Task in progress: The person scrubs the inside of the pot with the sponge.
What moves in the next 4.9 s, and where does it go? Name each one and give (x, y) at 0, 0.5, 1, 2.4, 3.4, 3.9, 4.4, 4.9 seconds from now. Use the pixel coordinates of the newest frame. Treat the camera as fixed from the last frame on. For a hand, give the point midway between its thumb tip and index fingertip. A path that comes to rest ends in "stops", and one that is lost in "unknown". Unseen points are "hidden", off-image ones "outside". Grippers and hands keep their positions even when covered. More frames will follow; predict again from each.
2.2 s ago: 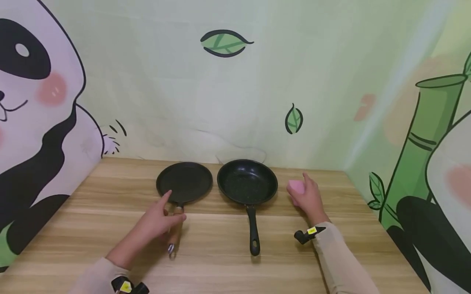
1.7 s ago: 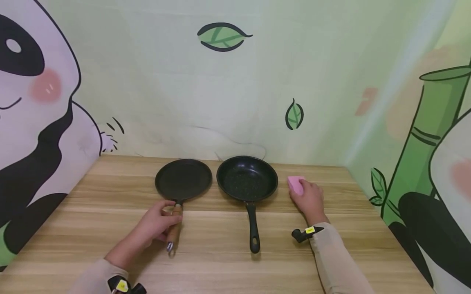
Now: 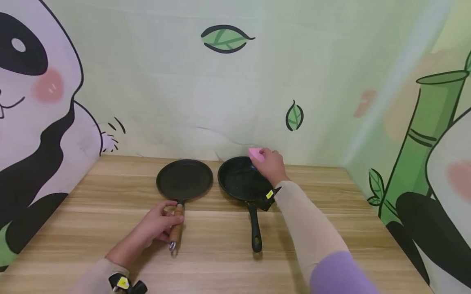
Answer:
pink sponge: (256, 154) (220, 157) (188, 172) (173, 187) (166, 180) (168, 176) (169, 185) (167, 182)
right hand: (252, 154) (220, 157) (191, 171) (177, 186) (170, 178) (171, 175) (173, 185) (171, 181)

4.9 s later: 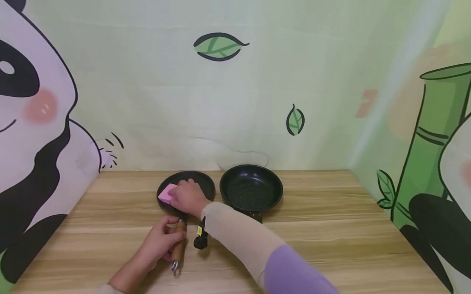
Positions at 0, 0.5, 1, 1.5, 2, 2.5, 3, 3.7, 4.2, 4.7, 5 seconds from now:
pink sponge: (167, 194) (167, 189) (173, 200) (167, 197) (164, 193) (169, 187) (181, 180) (199, 187) (201, 184) (190, 180) (177, 182)
right hand: (172, 193) (172, 189) (178, 198) (173, 193) (170, 188) (174, 185) (185, 178) (201, 182) (203, 181) (192, 177) (181, 180)

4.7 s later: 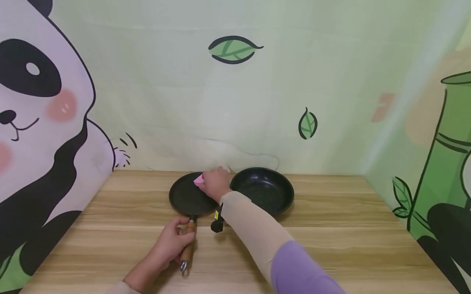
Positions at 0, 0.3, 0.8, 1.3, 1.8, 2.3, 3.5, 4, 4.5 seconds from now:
pink sponge: (199, 180) (187, 182) (181, 198) (205, 202) (187, 201) (178, 192) (212, 187) (214, 204) (196, 208)
right hand: (202, 178) (191, 180) (186, 196) (207, 199) (191, 199) (184, 189) (214, 182) (212, 194) (200, 202)

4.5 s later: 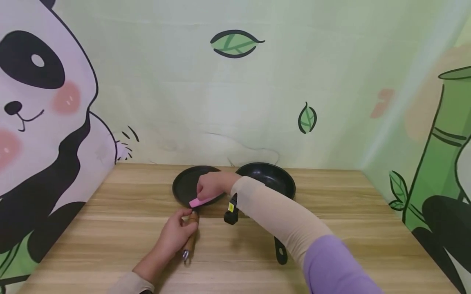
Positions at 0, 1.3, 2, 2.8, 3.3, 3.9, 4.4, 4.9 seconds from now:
pink sponge: (198, 201) (215, 195) (197, 197) (214, 180) (204, 176) (195, 174) (185, 178) (180, 189)
right hand: (201, 195) (215, 189) (201, 193) (216, 176) (207, 173) (199, 173) (189, 177) (183, 187)

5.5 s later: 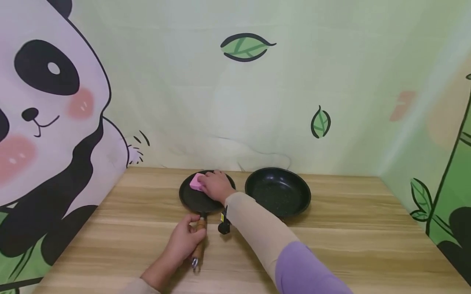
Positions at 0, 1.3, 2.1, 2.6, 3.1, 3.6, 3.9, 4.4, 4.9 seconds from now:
pink sponge: (197, 182) (204, 196) (208, 190) (193, 197) (198, 199) (209, 200) (203, 200) (193, 198) (215, 197)
right hand: (199, 181) (207, 193) (210, 188) (197, 196) (201, 198) (212, 196) (205, 198) (197, 196) (217, 194)

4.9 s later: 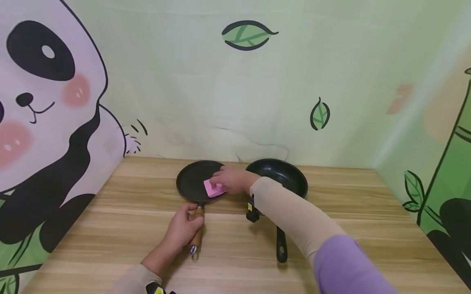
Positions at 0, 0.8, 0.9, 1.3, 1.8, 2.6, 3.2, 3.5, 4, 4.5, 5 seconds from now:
pink sponge: (213, 188) (185, 181) (185, 179) (202, 171) (212, 173) (190, 190) (191, 186) (205, 172) (231, 159) (251, 156) (261, 169)
left hand: (200, 208) (200, 209) (201, 209) (200, 208) (201, 209) (201, 208) (202, 206) (201, 197) (228, 193) (262, 209) (275, 214)
right hand: (215, 185) (190, 179) (190, 177) (204, 169) (214, 171) (195, 188) (195, 184) (207, 172) (232, 160) (249, 158) (256, 162)

